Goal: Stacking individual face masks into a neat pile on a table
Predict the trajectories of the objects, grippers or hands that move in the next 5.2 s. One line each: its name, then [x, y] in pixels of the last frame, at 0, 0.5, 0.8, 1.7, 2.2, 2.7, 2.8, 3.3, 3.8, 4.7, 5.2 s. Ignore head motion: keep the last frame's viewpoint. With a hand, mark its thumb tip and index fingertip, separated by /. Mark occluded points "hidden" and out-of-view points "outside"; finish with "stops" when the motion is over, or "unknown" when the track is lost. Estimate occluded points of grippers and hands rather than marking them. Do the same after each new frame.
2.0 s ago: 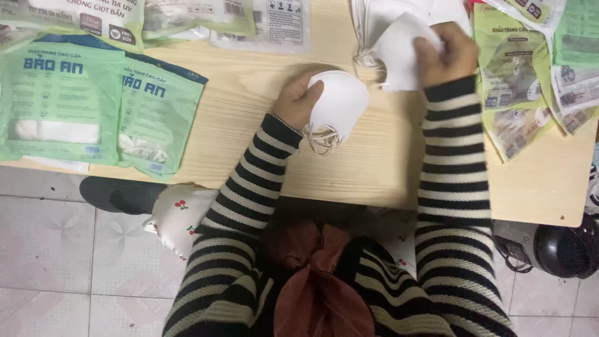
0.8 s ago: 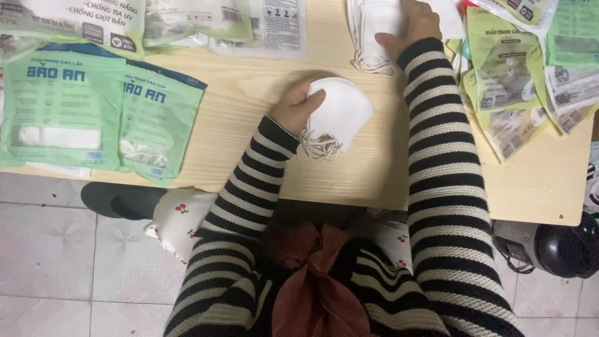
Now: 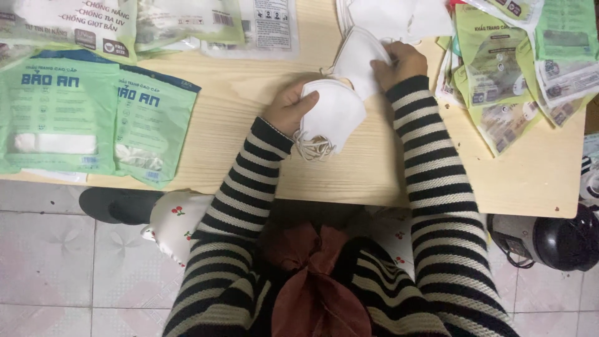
stack of white face masks: [330, 114] [332, 118] [335, 118] [325, 112] [323, 108] [329, 107] [331, 108] [329, 113] [318, 110] [330, 108] [330, 109]
white folded face mask: [361, 60] [381, 77] [381, 76] [334, 115] [328, 108] [334, 107] [335, 108] [333, 112] hidden hidden hidden
white folded face mask: hidden hidden hidden [390, 74] [390, 74] [390, 74] [390, 74] [385, 85] [369, 117] [337, 105] [343, 104]
left hand: [318, 93]/[328, 80] [320, 97]/[330, 87] [321, 96]/[335, 83] [315, 82]/[323, 76] [312, 80]/[325, 76] [317, 88]/[326, 76] [314, 88]/[323, 75] [312, 91]/[320, 80] [309, 89]/[315, 73] [314, 89]/[321, 75] [313, 89]/[319, 76]
right hand: [374, 62]/[381, 52] [394, 69]/[401, 49] [380, 81]/[397, 56] [328, 112]/[334, 94] [324, 103]/[339, 89] [358, 83]/[361, 82] [384, 62]/[387, 57] [396, 76]/[394, 67] [363, 96]/[362, 93] [365, 42]/[367, 51] [360, 28]/outside

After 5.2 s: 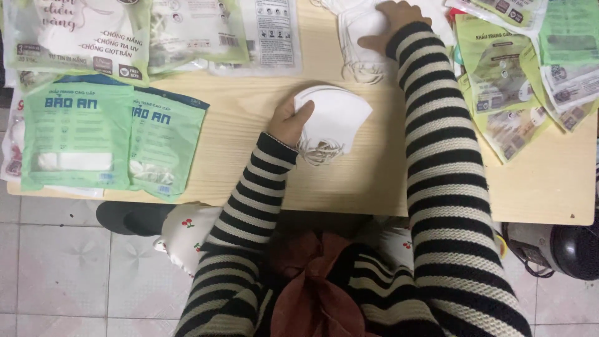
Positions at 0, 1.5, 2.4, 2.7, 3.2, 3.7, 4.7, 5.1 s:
stack of white face masks: [330, 120] [322, 118] [330, 115] [330, 117] [327, 117] [328, 122] [325, 117] [313, 115]
white folded face mask: [374, 33] [375, 84] [336, 114] [336, 116] [332, 116] hidden hidden hidden
white folded face mask: hidden hidden [379, 57] [387, 57] [389, 58] [336, 121] [328, 113] hidden
white folded face mask: hidden hidden hidden hidden hidden [384, 54] [396, 64] [347, 106]
left hand: [313, 102]/[319, 88] [310, 97]/[317, 84] [313, 106]/[310, 67] [313, 107]/[327, 101] [315, 103]/[322, 95] [317, 102]/[326, 101] [304, 97]/[318, 84] [298, 92]/[310, 80]
right hand: [359, 41]/[379, 6] [383, 68]/[391, 63] [387, 46]/[397, 43] [384, 65]/[415, 35] [411, 43]/[420, 46] [341, 102]/[349, 101] [419, 55]/[424, 47] [370, 89]/[376, 78]

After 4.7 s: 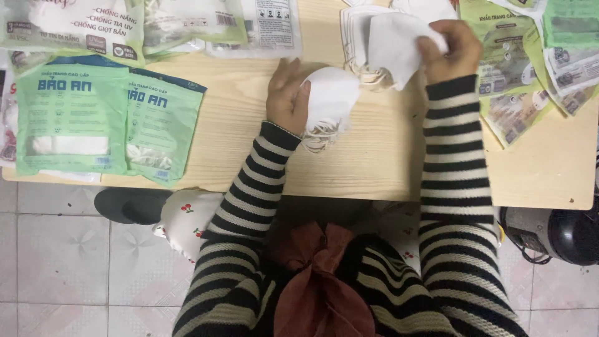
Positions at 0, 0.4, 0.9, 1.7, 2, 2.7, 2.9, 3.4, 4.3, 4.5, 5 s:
stack of white face masks: [327, 103] [315, 101] [328, 103] [332, 110] [331, 109] [320, 112] [321, 112] [320, 108] [334, 109] [333, 108] [319, 110]
white folded face mask: [401, 47] [350, 91] [338, 98] [336, 108] [335, 108] hidden hidden hidden hidden hidden hidden
white folded face mask: hidden [383, 30] [383, 30] [381, 40] [394, 35] [344, 99] [343, 99] [359, 91] [341, 107] [341, 106] hidden
white folded face mask: hidden hidden hidden hidden hidden [375, 32] [375, 32] [375, 32] [371, 34] [373, 36] [353, 97]
left hand: [305, 82]/[320, 68] [299, 76]/[312, 64] [306, 83]/[321, 74] [308, 87]/[321, 85] [309, 87]/[321, 85] [304, 81]/[320, 81] [309, 85]/[323, 80] [307, 84]/[321, 84] [315, 89]/[325, 93] [314, 89]/[324, 89] [309, 85]/[322, 81]
right hand: [424, 38]/[430, 29] [373, 73]/[380, 62] [364, 65]/[366, 62] [414, 38]/[414, 33] [423, 35]/[430, 33] [365, 87]/[367, 84] [364, 88]/[366, 84] [385, 78]/[384, 83] [380, 39]/[395, 18] [400, 23]/[400, 23] [370, 82]/[372, 78]

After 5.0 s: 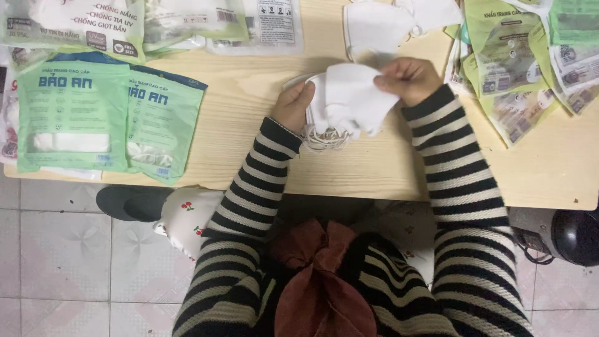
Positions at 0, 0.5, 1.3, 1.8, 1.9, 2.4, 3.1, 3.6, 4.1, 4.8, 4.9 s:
stack of white face masks: [323, 109] [336, 107] [337, 108] [328, 108] [328, 108] [335, 109] [338, 109] [333, 109] [333, 110] [338, 109] [338, 109]
white folded face mask: [358, 96] [344, 106] [343, 107] hidden hidden hidden hidden hidden hidden hidden hidden
white folded face mask: [378, 27] [378, 27] [390, 31] [343, 102] [341, 102] [345, 106] [345, 107] hidden hidden hidden hidden
white folded face mask: hidden hidden hidden [370, 29] [370, 29] [362, 30] [364, 35] [379, 79] [338, 108] [344, 108] [344, 107]
white folded face mask: hidden hidden hidden [433, 9] [433, 9] [433, 9] [433, 9] [433, 9] [433, 9] [404, 19] [394, 23]
left hand: [312, 83]/[326, 80] [317, 89]/[328, 84] [317, 89]/[327, 92] [313, 76]/[326, 81] [316, 80]/[327, 83] [318, 88]/[328, 90] [320, 95]/[324, 75] [318, 92]/[326, 83] [321, 90]/[325, 86] [319, 94]/[327, 88] [319, 94]/[327, 91]
right hand: [375, 80]/[377, 77] [370, 51]/[377, 49] [418, 15]/[424, 21] [354, 87]/[362, 86] [352, 85]/[361, 84] [373, 23]/[382, 6] [380, 30]/[378, 33] [382, 63]/[386, 60] [341, 98]/[347, 94] [374, 47]/[392, 57] [385, 35]/[389, 45]

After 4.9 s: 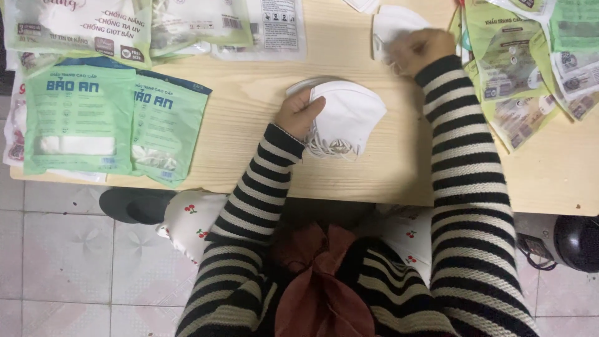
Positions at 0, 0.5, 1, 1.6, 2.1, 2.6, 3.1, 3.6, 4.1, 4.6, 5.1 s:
white folded face mask: [398, 30] [398, 35] [377, 83] [348, 113] [346, 114] hidden hidden hidden hidden hidden hidden
white folded face mask: hidden hidden [398, 27] [398, 27] [395, 34] [351, 88] [345, 113] [344, 104] [340, 108] [340, 113] [342, 121]
bunch of white face masks: hidden hidden hidden hidden hidden hidden outside outside outside [376, 34] [389, 43]
left hand: [323, 99]/[331, 97] [323, 100]/[331, 96] [320, 96]/[330, 91] [323, 99]/[329, 87] [318, 106]/[321, 84] [315, 92]/[326, 96] [321, 99]/[324, 92] [320, 97]/[323, 90] [318, 98]/[321, 92] [316, 99]/[319, 93] [317, 104]/[320, 101]
right hand: [388, 42]/[392, 51] [399, 40]/[418, 17] [389, 66]/[391, 63] [386, 38]/[399, 47] [402, 40]/[421, 29] [361, 86]/[364, 66] [398, 28]/[388, 10] outside outside [388, 29]/[390, 16] [390, 34]/[392, 29]

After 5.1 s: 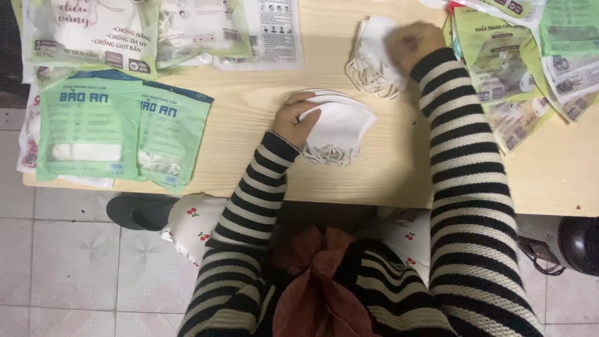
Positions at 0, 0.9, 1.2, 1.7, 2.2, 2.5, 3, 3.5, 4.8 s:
white folded face mask: hidden [390, 81] [340, 109] [334, 110] [317, 104] [335, 113] [339, 118] [337, 119] hidden
white folded face mask: hidden hidden [390, 45] [390, 45] [390, 45] [390, 42] [401, 38] [392, 40] [350, 113]
left hand: [317, 110]/[320, 107] [299, 87]/[311, 83] [305, 89]/[317, 83] [313, 94]/[320, 90] [296, 88]/[306, 76] [305, 93]/[314, 87] [307, 97]/[313, 92] [306, 98]/[316, 92] [298, 88]/[307, 82]
right hand: [386, 43]/[388, 38] [400, 61]/[413, 62] [350, 95]/[357, 92] [341, 94]/[351, 93] [389, 56]/[413, 28] [393, 51]/[409, 32] [416, 39]/[414, 29] [400, 40]/[423, 17] [347, 89]/[350, 82]

